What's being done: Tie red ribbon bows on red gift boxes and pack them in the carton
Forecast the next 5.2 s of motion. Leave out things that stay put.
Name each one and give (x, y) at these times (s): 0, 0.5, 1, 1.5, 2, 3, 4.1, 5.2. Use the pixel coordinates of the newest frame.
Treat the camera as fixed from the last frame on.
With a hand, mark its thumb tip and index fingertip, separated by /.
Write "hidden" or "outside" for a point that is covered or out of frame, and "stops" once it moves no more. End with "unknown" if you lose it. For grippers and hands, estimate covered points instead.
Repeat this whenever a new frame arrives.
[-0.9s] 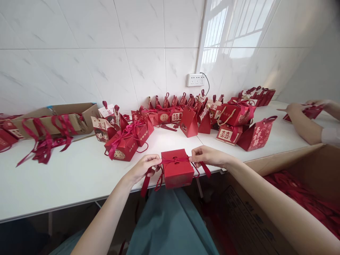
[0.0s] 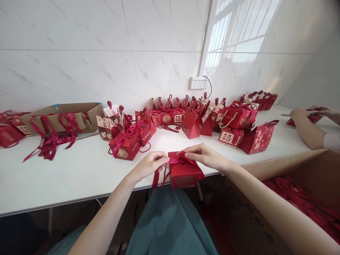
left hand: (171, 158)/(165, 167) (167, 163)/(170, 162) (178, 151)/(179, 155) (180, 145)/(178, 147) (177, 156)/(177, 160) (183, 156)/(181, 150) (175, 146)/(174, 150) (174, 157)/(174, 161)
right hand: (183, 155)/(183, 163) (184, 153)/(178, 156) (181, 155)/(178, 153) (182, 156)/(180, 158) (183, 154)/(183, 154) (184, 151)/(185, 153) (188, 154)/(188, 156) (185, 150)/(191, 162)

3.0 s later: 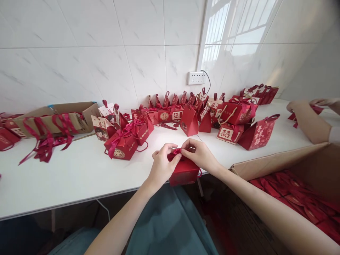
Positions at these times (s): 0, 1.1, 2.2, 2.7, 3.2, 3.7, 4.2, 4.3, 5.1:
red gift box with ribbon: (183, 169) (182, 167) (181, 164) (180, 164) (180, 164) (180, 165) (181, 166) (180, 165) (172, 161)
left hand: (180, 155)/(178, 149) (171, 146)/(171, 150) (170, 157)/(171, 160) (168, 155)/(167, 160) (167, 154)/(164, 163) (167, 155)/(164, 162) (169, 156)/(162, 156) (175, 163)/(163, 151) (164, 152)/(164, 145)
right hand: (181, 150)/(183, 152) (185, 153)/(185, 154) (182, 149)/(189, 161) (186, 152)/(192, 157) (184, 150)/(193, 157) (190, 154)/(196, 159) (195, 145)/(200, 154) (195, 142)/(194, 147) (184, 155)/(183, 152)

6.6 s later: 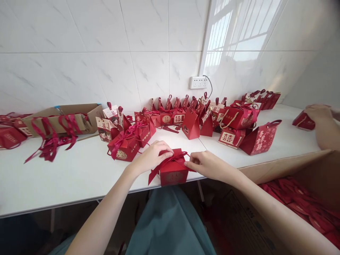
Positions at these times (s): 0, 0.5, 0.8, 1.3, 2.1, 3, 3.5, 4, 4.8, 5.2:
left hand: (173, 152)/(174, 156) (176, 158)/(173, 161) (176, 157)/(173, 160) (176, 157)/(174, 160) (174, 157)/(175, 158) (166, 153)/(163, 159) (161, 156)/(159, 158) (163, 155)/(162, 155) (165, 152)/(161, 161) (164, 155)/(159, 165)
right hand: (184, 162)/(195, 168) (186, 171)/(197, 177) (182, 174)/(190, 175) (164, 183)/(168, 188) (179, 147)/(185, 155) (177, 150)/(182, 156) (180, 151)/(186, 151) (168, 177)/(165, 162) (185, 150)/(192, 161) (181, 152)/(190, 160)

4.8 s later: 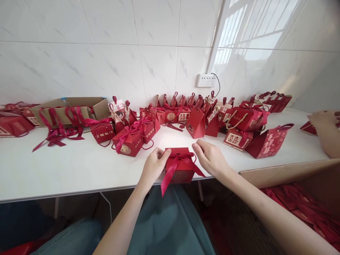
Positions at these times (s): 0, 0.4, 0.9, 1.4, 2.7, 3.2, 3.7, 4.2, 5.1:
red gift box with ribbon: (178, 166) (179, 165) (179, 165) (179, 165) (245, 167) outside outside outside outside
left hand: (170, 150)/(165, 159) (168, 152)/(163, 162) (168, 153)/(163, 163) (171, 169)/(168, 181) (246, 203)/(253, 210) (209, 171)/(208, 162) (209, 173)/(207, 159) stops
right hand: (192, 149)/(197, 161) (186, 151)/(195, 160) (189, 150)/(197, 159) (187, 177)/(183, 141) (250, 176)/(292, 154) outside outside outside outside

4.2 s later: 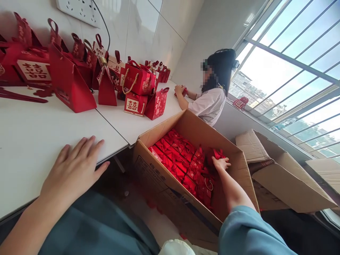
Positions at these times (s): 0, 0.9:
red gift box with ribbon: (217, 159) (210, 162)
right hand: (215, 157)/(223, 158) (209, 163)/(215, 157)

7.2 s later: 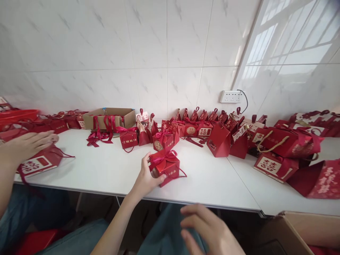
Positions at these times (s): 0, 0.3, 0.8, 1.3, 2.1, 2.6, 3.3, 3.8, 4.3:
red gift box with ribbon: (165, 167) (188, 186) (188, 187) (187, 184) (191, 185) stops
left hand: (164, 174)/(151, 152) (177, 196)/(172, 162) (169, 174)/(163, 184) (141, 171)/(133, 181) (160, 129)/(160, 124) (188, 170)/(188, 173) (186, 169)/(186, 172) (186, 170)/(186, 173) (186, 169)/(189, 173)
right hand: (190, 219)/(185, 222) (213, 174)/(209, 184) (202, 164)/(206, 175) (252, 167)/(254, 175) (255, 164)/(233, 174) (196, 172)/(193, 174) (196, 172)/(195, 174) stops

